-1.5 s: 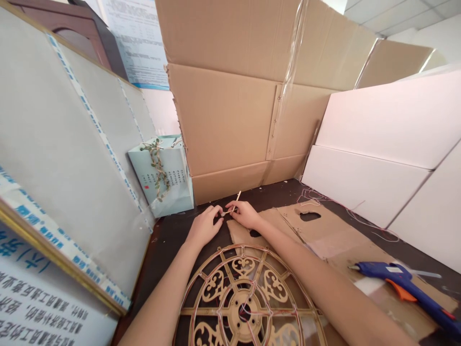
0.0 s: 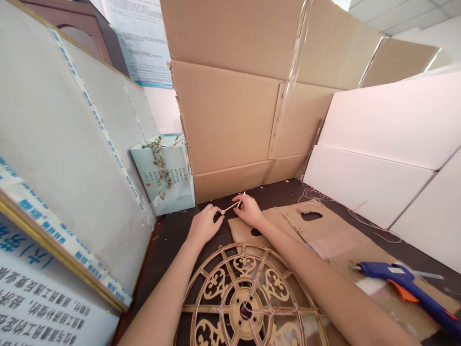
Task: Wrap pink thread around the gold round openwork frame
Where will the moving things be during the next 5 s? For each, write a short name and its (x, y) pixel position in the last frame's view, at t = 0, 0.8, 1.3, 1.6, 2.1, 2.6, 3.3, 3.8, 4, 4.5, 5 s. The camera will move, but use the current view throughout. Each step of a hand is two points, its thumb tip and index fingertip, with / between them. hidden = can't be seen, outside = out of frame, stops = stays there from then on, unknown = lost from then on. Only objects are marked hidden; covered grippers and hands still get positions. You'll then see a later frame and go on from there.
thin wooden stick with white bud tip: (229, 208) (226, 207) (223, 213) (214, 206) (214, 208) (208, 204) (192, 208) (190, 210) (188, 210) (182, 203) (178, 203)
left hand: (220, 217)/(221, 215) (221, 217)/(222, 217) (214, 218)/(215, 217) (208, 213)/(209, 216) (203, 205)/(205, 217) (208, 200)/(205, 212) (183, 197)/(181, 204) (181, 196)/(178, 204) (181, 196)/(177, 203) (182, 197)/(177, 200) (178, 200)/(172, 200)
right hand: (236, 210)/(232, 203) (230, 213)/(228, 210) stops

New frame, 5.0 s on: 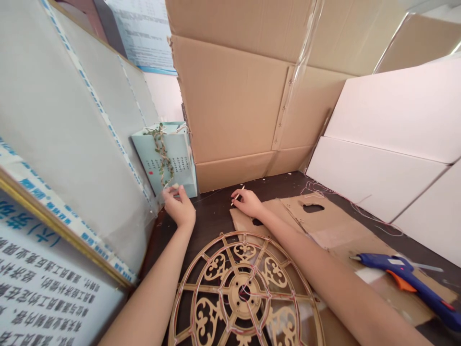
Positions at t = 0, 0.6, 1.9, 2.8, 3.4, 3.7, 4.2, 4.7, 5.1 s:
thin wooden stick with white bud tip: (180, 191) (182, 189) (179, 191) (177, 194) (177, 194) (176, 194) (176, 195) (183, 197) (184, 201)
left hand: (180, 188)/(174, 188) (184, 185)/(178, 187) (185, 187)/(185, 188) (176, 188)/(185, 192) (175, 188)/(184, 191) (175, 189)/(184, 189) (177, 188)/(181, 192) (182, 186)/(187, 194) (179, 190)/(192, 199)

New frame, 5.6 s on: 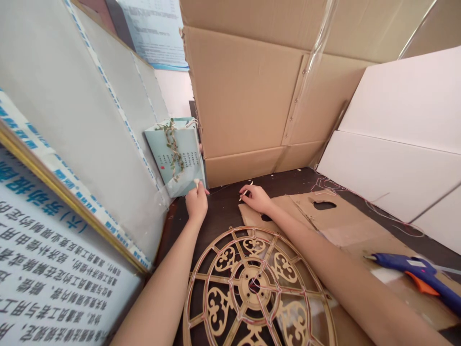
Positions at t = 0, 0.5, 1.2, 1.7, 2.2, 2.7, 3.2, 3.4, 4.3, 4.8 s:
thin wooden stick with white bud tip: (199, 187) (208, 187) (218, 186) (224, 197) (224, 197) (224, 198) (226, 198) (229, 199) stops
left hand: (200, 183)/(208, 195) (210, 181)/(214, 201) (218, 188)/(219, 188) (228, 193)/(224, 203) (225, 197)/(222, 202) (226, 197)/(223, 203) (235, 197)/(224, 208) (235, 200)/(225, 208) stops

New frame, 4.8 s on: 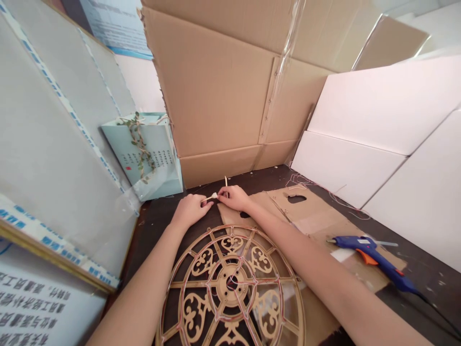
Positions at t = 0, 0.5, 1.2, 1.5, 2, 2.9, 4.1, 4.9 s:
left hand: (211, 203)/(202, 211) (203, 204)/(203, 203) (201, 201)/(203, 200) (206, 197)/(204, 199) (208, 197)/(205, 199) (208, 200)/(205, 199) stops

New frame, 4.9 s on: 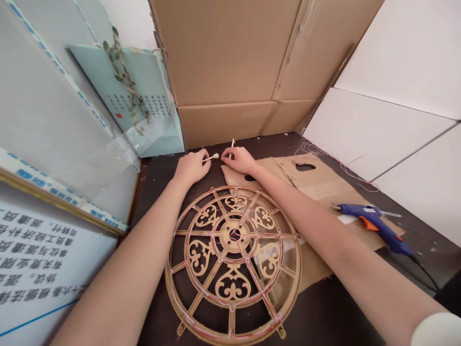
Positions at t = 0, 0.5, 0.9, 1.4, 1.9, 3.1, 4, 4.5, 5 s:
short plain wooden stick: (232, 149) (232, 148) (233, 148) (233, 149) (233, 149) (230, 149) (230, 149) (224, 154) (223, 153)

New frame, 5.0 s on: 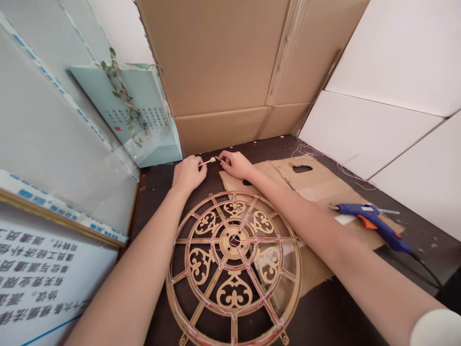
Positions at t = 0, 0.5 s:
left hand: (203, 165)/(203, 169) (223, 172)/(209, 181)

